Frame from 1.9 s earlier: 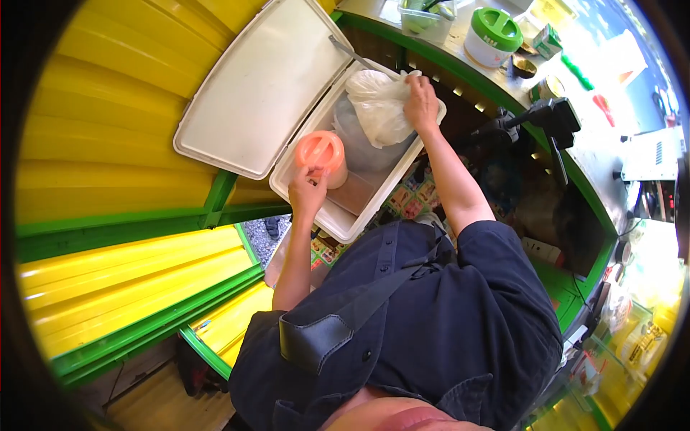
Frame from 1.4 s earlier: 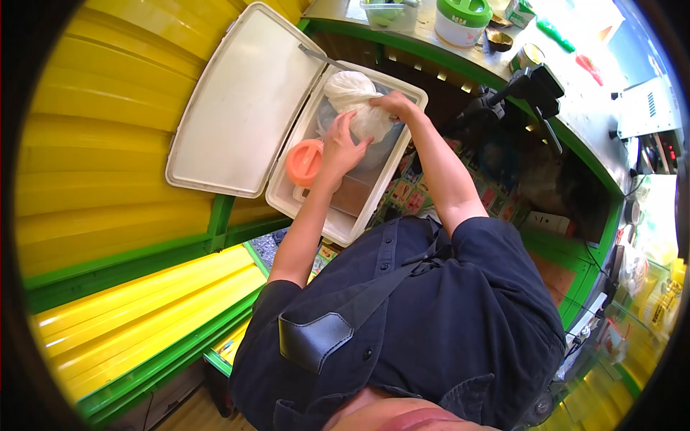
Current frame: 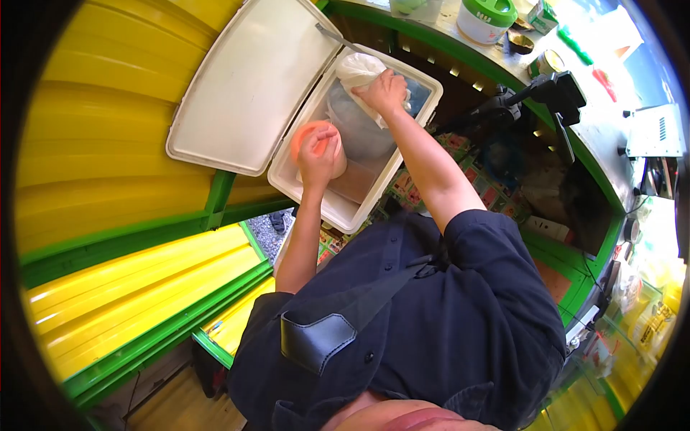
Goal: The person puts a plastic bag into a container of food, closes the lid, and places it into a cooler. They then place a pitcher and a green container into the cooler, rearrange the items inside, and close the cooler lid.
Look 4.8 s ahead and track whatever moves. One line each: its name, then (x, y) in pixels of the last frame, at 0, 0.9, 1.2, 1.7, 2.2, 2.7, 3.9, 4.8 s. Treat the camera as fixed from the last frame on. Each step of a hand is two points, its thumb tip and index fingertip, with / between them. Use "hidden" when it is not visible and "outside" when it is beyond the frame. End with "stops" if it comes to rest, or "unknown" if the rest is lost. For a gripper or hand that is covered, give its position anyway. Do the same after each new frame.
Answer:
white plastic bag: (364, 78) (372, 90) (371, 90) (368, 87) (364, 86) (368, 88) (356, 87) (372, 88)
left hand: (334, 138)/(333, 133) (339, 149)/(339, 144) (316, 150)/(312, 143) (191, 148)/(173, 153) (187, 149)/(172, 158) (181, 155)/(172, 158) (194, 155)/(177, 159) (201, 158)/(190, 163)
right hand: (356, 87)/(391, 81) (378, 83)/(388, 83) (393, 83)/(405, 82) (356, 85)/(381, 58) (368, 83)/(377, 75) (371, 73)/(375, 72) (372, 118)/(383, 79) (340, 87)/(343, 63)

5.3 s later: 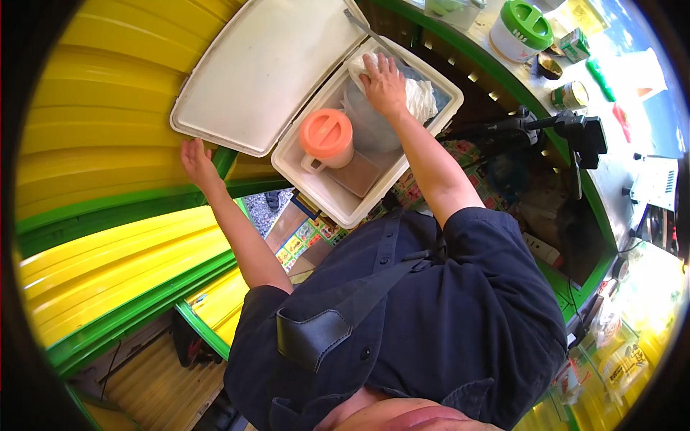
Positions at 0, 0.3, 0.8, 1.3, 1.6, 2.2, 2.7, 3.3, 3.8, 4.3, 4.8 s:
white plastic bag: (397, 92) (398, 90) (401, 91) (398, 96) (400, 101) (406, 103) (400, 105) (398, 103) (389, 96) (389, 90) (389, 90)
blue and white cooler lid: (264, 71) (264, 70) (263, 72) (266, 80) (264, 76) (262, 83) (262, 84) (264, 82) (294, 87) (350, 109) (343, 90)
left hand: (197, 139)/(186, 140) (187, 122)/(172, 125) (181, 126)/(171, 124) (183, 140)/(174, 136) (182, 133)/(174, 131) (178, 126)/(173, 125) (179, 124)/(172, 123) (181, 138)/(173, 132) (219, 182)/(202, 175) (283, 227)/(273, 220) (261, 210)/(243, 203)
right hand: (361, 76)/(367, 55) (363, 76)/(368, 55) (365, 76)/(373, 54) (368, 80)/(382, 64) (363, 87)/(360, 59) (367, 78)/(377, 64) (366, 90)/(363, 63) (370, 88)/(367, 62) (398, 79)/(405, 61) (444, 83)/(445, 81) (496, 5)/(546, 13)

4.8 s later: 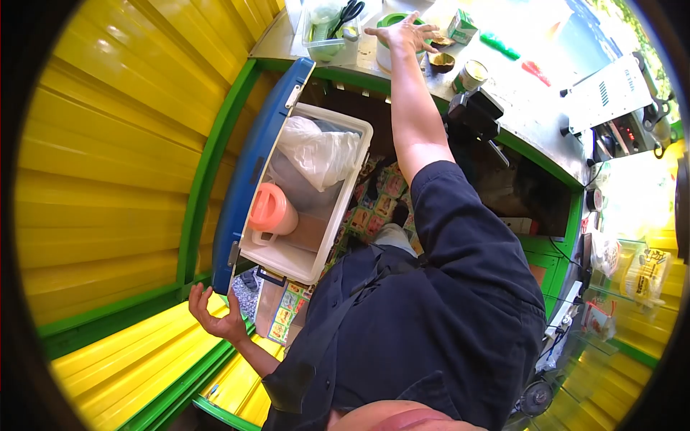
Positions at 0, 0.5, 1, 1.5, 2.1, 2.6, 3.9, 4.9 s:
blue and white cooler lid: (259, 167) (230, 192) (222, 195) (224, 193) (219, 191) (227, 184) (230, 173) (197, 150)
clear pitcher with green lid: (397, 39) (397, 26) (299, 180) (298, 204) (295, 204) (302, 199) (312, 192) (309, 195)
left hand: (227, 290)/(210, 289) (210, 283)/(192, 281) (201, 279)/(183, 280) (201, 280)/(183, 281) (197, 278)/(180, 278) (189, 278)/(173, 276) (151, 241)/(141, 242) (262, 244)/(254, 247)
right hand: (369, 30)/(417, 14) (376, 23)/(426, 1) (290, 194)/(297, 132) (284, 220)/(294, 165) (278, 213)/(285, 166) (292, 178)/(302, 168) (315, 172)/(321, 164) (312, 173)/(318, 163)

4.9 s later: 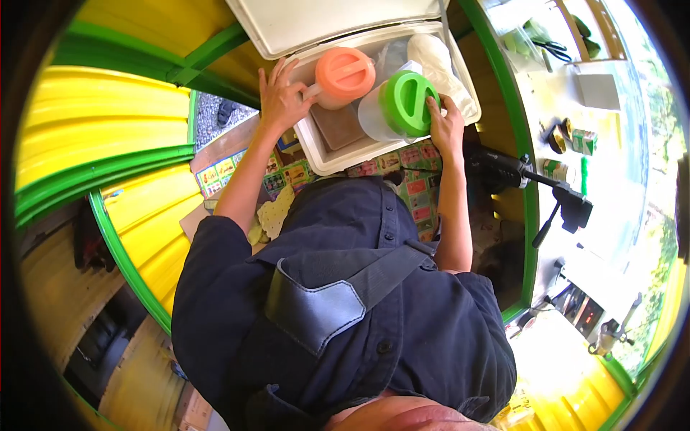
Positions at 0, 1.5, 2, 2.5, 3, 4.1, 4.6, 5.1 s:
clear pitcher with green lid: (399, 107) (549, 59) (399, 127) (433, 162) (443, 168) (399, 107) (395, 107) (384, 109)
left hand: (313, 99)/(305, 94) (389, 26)/(375, 7) (358, 102)/(371, 66) (423, 125)/(440, 115) (435, 137)/(453, 123) (324, 95)/(310, 89) stops
right hand: (432, 99)/(437, 96) (604, 39)/(597, 35) (430, 116)/(436, 101) (476, 157)/(477, 135) (489, 172)/(492, 149) (432, 105)/(440, 96) (426, 102)/(433, 93) (405, 100)/(413, 92)

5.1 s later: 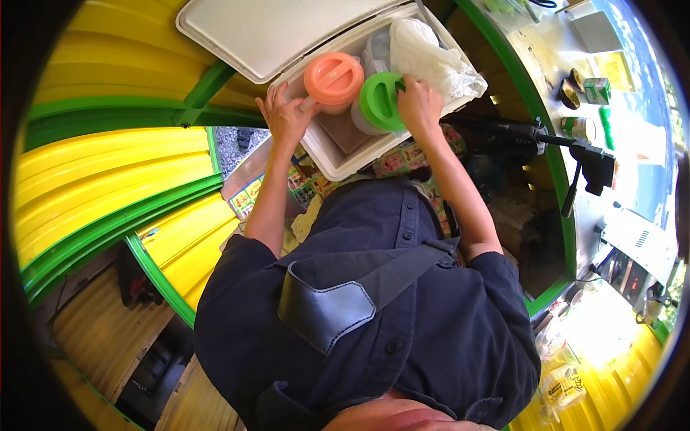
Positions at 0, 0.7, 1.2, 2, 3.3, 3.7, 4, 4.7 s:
white plastic bag: (431, 61) (431, 61) (431, 61) (431, 61) (431, 61) (431, 61) (428, 57) (455, 77)
blue and white cooler lid: (286, 26) (286, 26) (286, 26) (286, 26) (286, 26) (315, 19) (304, 1) (371, 49)
small tin can with green label: (578, 128) (578, 128) (578, 128) (670, 167) (334, 143) (344, 142) stops
left hand: (319, 107)/(303, 102) (313, 112)/(297, 98) (295, 89)/(281, 82) (259, 112)/(245, 111) (204, 145)/(191, 145) (192, 17)/(166, 10) (202, 13)/(185, 6) (295, 148)/(283, 150)
right hand: (397, 89)/(404, 79) (423, 143)/(432, 96) (615, 140)/(624, 135) unknown

